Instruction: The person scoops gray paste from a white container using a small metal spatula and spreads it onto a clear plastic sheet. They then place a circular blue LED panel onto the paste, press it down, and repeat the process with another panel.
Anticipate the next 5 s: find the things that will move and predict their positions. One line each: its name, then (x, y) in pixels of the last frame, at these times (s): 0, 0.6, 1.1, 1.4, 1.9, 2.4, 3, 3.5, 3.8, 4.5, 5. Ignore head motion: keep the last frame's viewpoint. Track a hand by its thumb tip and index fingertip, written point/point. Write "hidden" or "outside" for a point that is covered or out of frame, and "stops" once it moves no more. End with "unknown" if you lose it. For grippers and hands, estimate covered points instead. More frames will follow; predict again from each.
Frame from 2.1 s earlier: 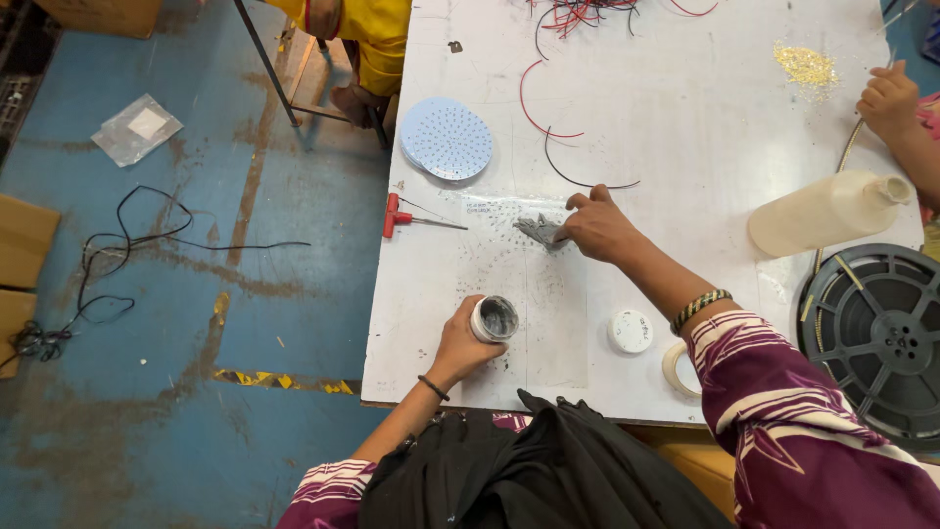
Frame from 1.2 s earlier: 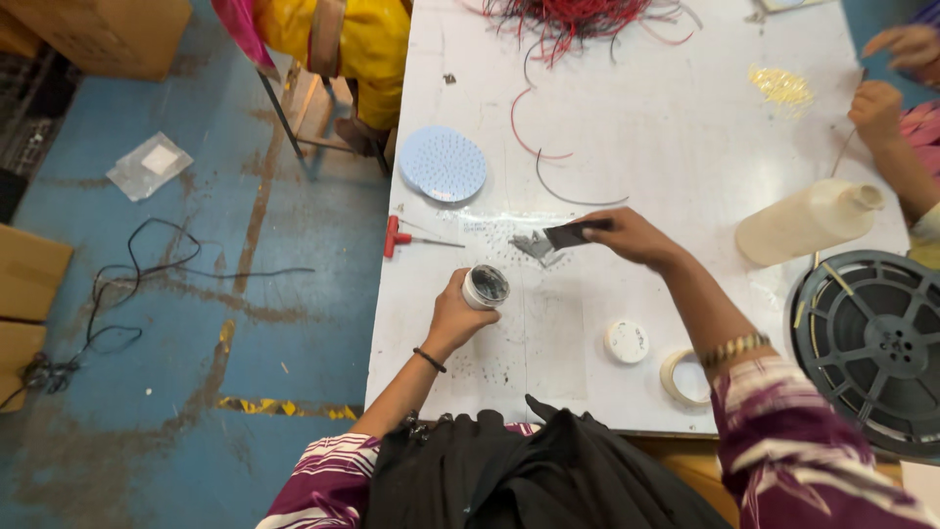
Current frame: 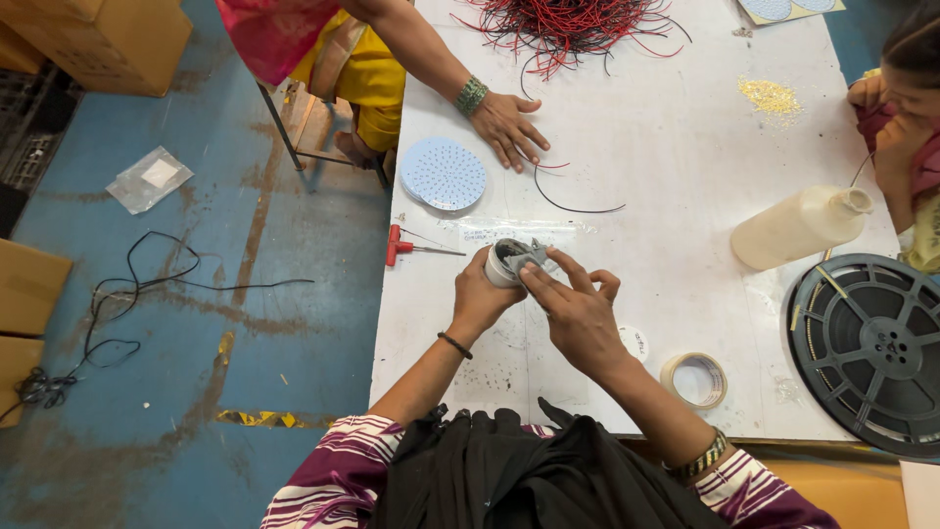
white paste jar: (507, 263) (511, 265) (511, 268) (510, 268) (508, 267) (500, 280) (540, 307) (594, 339) (620, 355) (599, 346) (597, 345)
flat dark metal scraper: (530, 264) (531, 274) (527, 281) (526, 284) (526, 289) (561, 281) (606, 309) (671, 308) (677, 308) (642, 302) (632, 310)
left hand: (527, 288)/(506, 250) (525, 293)/(510, 254) (529, 295)/(509, 252) (530, 294)/(508, 253) (525, 290)/(505, 253) (516, 305)/(499, 264) (539, 335)/(543, 282) (598, 391)/(603, 319) (626, 410)/(625, 332) (603, 389)/(614, 313) (600, 391)/(610, 310)
right hand: (551, 294)/(526, 269) (555, 300)/(529, 286) (551, 305)/(528, 293) (550, 307)/(527, 296) (547, 308)/(523, 294) (586, 274)/(565, 263) (617, 280)/(608, 286) (678, 284)/(657, 284) (683, 277)/(659, 278) (640, 272)/(616, 281) (629, 285)/(608, 284)

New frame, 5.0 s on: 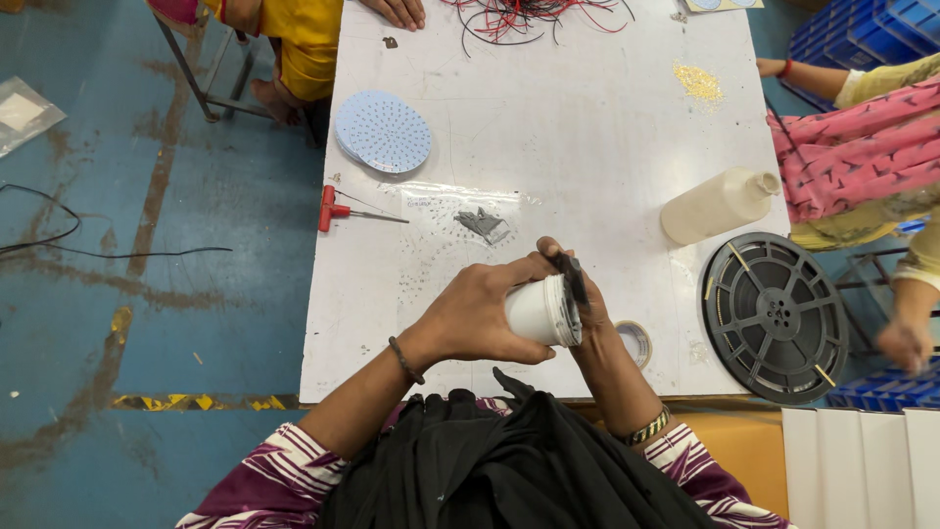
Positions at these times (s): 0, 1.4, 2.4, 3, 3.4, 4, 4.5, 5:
white paste jar: (542, 312) (545, 316) (567, 326) (562, 319) (552, 309) (516, 276) (556, 323) (473, 296)
flat dark metal scraper: (573, 281) (598, 263) (611, 289) (611, 279) (614, 290) (663, 282) (629, 287) (592, 254)
left hand: (543, 356)/(555, 278) (552, 362)/(549, 293) (570, 374)/(566, 313) (570, 361)/(567, 311) (559, 353)/(560, 303) (527, 317)/(524, 259) (567, 373)/(566, 299) (489, 335)/(475, 269)
right hand: (571, 256)/(552, 256) (619, 239)/(610, 237) (624, 251)/(606, 252) (622, 265)/(619, 252) (619, 275)/(621, 263) (681, 246)/(659, 247) (635, 255)/(612, 256) (624, 243)/(615, 249)

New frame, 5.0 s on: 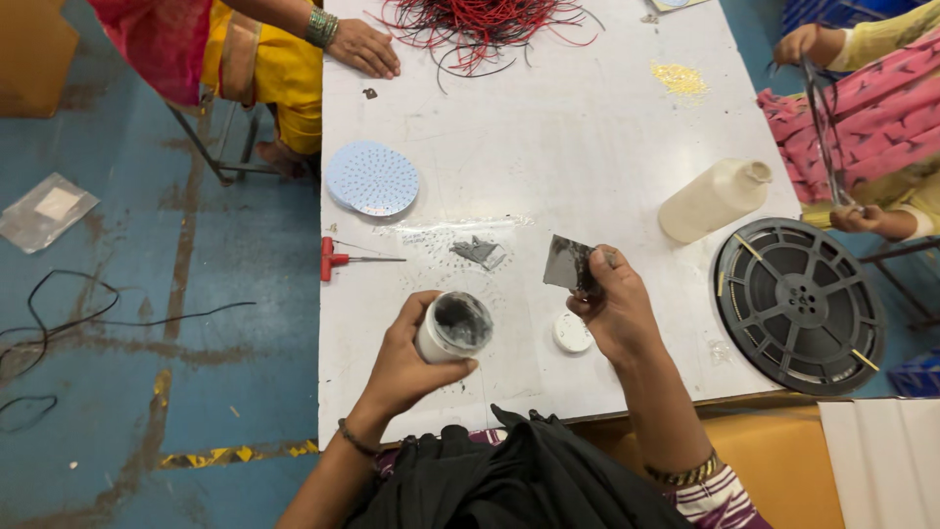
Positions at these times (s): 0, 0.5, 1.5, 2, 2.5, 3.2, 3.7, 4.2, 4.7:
white paste jar: (454, 328) (461, 321) (502, 310) (507, 310) (505, 305) stops
flat dark metal scraper: (571, 266) (550, 264) (559, 276) (549, 286) (557, 266) (541, 271) (533, 279) (536, 278) (529, 262)
left hand: (474, 364)/(453, 300) (481, 356)/(469, 302) (535, 345)/(504, 288) (541, 339)/(502, 285) (541, 331)/(497, 280) (536, 326)/(494, 275) (539, 330)/(498, 279) (540, 336)/(501, 283) (539, 327)/(501, 278)
right hand: (600, 251)/(593, 258) (570, 282)/(571, 257) (561, 304)/(562, 284) (559, 307)/(564, 285) (557, 308)/(563, 281) (549, 307)/(551, 278) (573, 286)/(552, 276) (586, 284)/(555, 276) (583, 277)/(552, 261)

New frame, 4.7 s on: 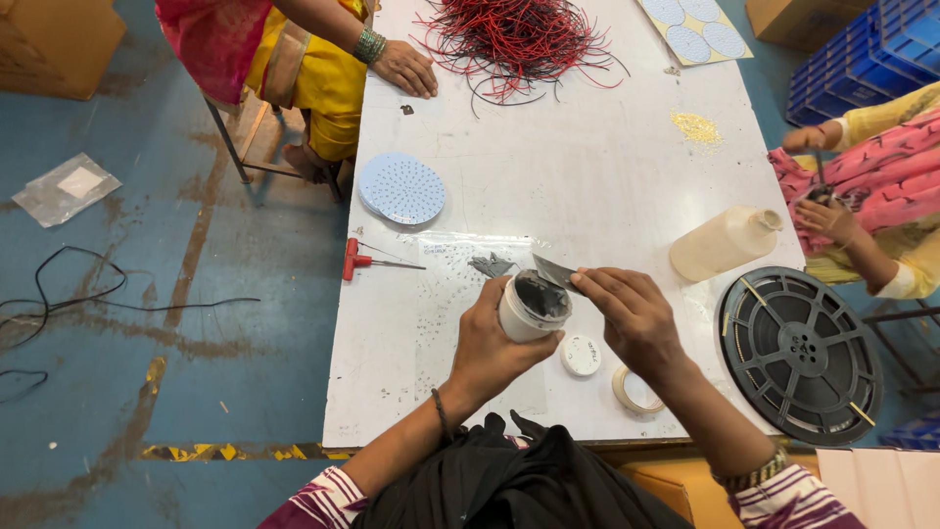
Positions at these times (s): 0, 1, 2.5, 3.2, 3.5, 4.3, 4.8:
white paste jar: (533, 306) (492, 330) (535, 313) (541, 304) (539, 297) (539, 276) (545, 291)
flat dark metal scraper: (555, 272) (536, 284) (588, 267) (579, 259) (571, 272) (591, 278) (589, 270)
left hand: (560, 334)/(527, 284) (519, 354)/(489, 310) (567, 344)/(540, 298) (572, 336)/(544, 288) (568, 330)/(544, 284) (569, 303)/(547, 266) (572, 315)/(549, 282)
right hand: (605, 292)/(577, 272) (551, 304)/(537, 290) (587, 296)/(588, 273) (585, 287)/(589, 262) (578, 291)/(578, 270) (588, 299)/(586, 279) (591, 293)/(592, 272)

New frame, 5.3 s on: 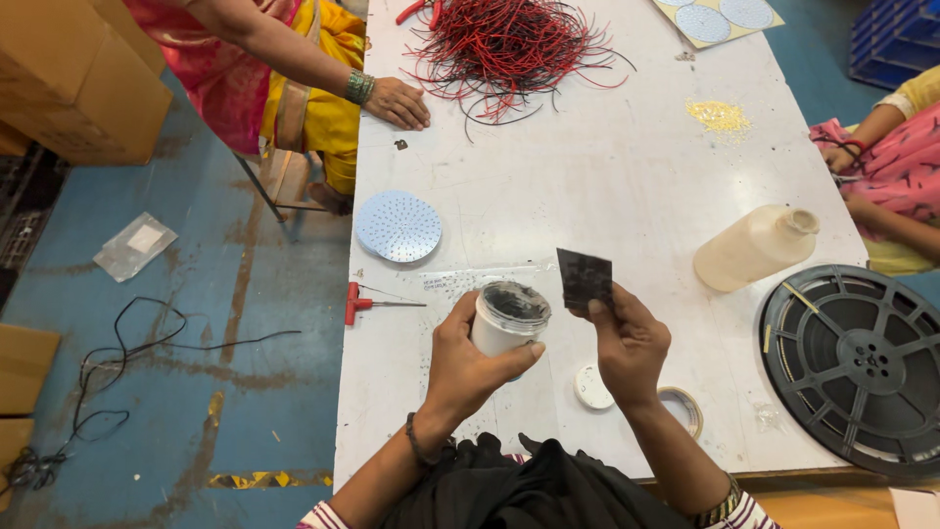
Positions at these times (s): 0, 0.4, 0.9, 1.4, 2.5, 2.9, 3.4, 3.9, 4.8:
white paste jar: (508, 320) (459, 349) (404, 389) (517, 368) (529, 343) (508, 244) (517, 253) stops
flat dark metal scraper: (585, 282) (574, 294) (557, 339) stops
white jar lid: (593, 386) (593, 386) (593, 386) (565, 372) (537, 340) (506, 231) (507, 236) stops
left hand: (537, 346)/(517, 309) (491, 374)/(456, 326) (438, 406)/(405, 369) (534, 400)/(514, 344) (533, 365)/(523, 316) (524, 259)/(501, 221) (519, 262)/(506, 235) (519, 264)/(503, 230) (521, 259)/(503, 228)
right hand: (595, 302)/(594, 278) (589, 307)/(589, 284) (602, 358)/(609, 344) (565, 405)/(574, 346) (532, 366)/(528, 314) (515, 255)/(489, 213) (522, 244)/(483, 238) (505, 266)/(492, 223) (493, 257)/(497, 220)

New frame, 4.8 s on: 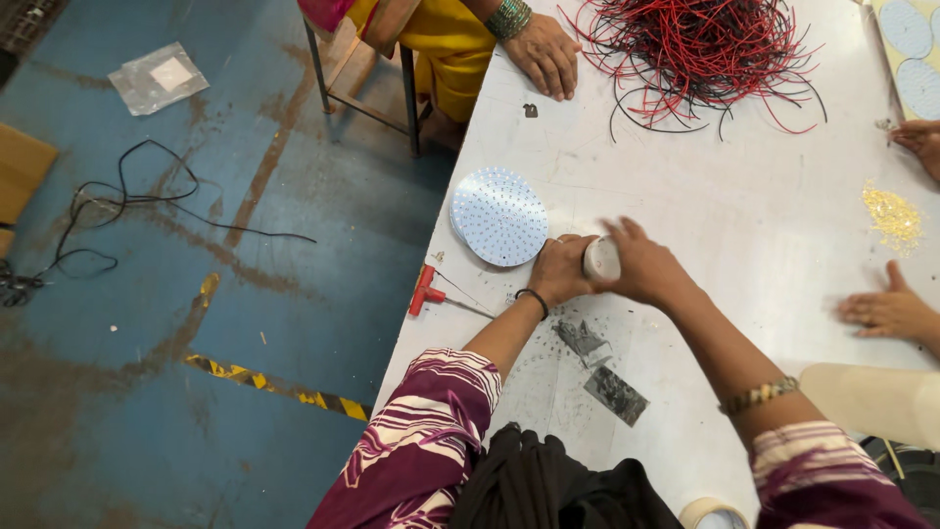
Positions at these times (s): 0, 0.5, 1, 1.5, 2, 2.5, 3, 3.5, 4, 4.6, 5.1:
flat dark metal scraper: (615, 395) (615, 395) (615, 395) (615, 395) (615, 395) (615, 395) (615, 395) (615, 395) (596, 405) (576, 411) (561, 333)
round blue LED panel: (501, 216) (501, 216) (501, 216) (510, 224) (674, 196) (678, 264) stops
masking tape roll: (714, 517) (714, 517) (714, 517) (714, 517) (714, 517) (714, 517) (714, 517) outside outside stops
left hand: (608, 288)/(600, 242) (605, 290)/(601, 246) (520, 279)/(497, 251) (447, 244)/(479, 251) (656, 149)/(619, 176) (713, 191)/(668, 183) (358, 365)/(359, 360) (385, 438)/(389, 408) (433, 385)/(431, 367) (448, 347)/(445, 333) (470, 312)/(467, 300)
right hand: (584, 284)/(600, 236) (603, 283)/(597, 244) (561, 187)/(558, 178) (553, 194)/(548, 183) (728, 217)/(736, 214) (745, 297)/(755, 291) (678, 482)/(691, 468) outside (590, 425)/(616, 400) (588, 425)/(596, 402) (591, 331)/(562, 271)

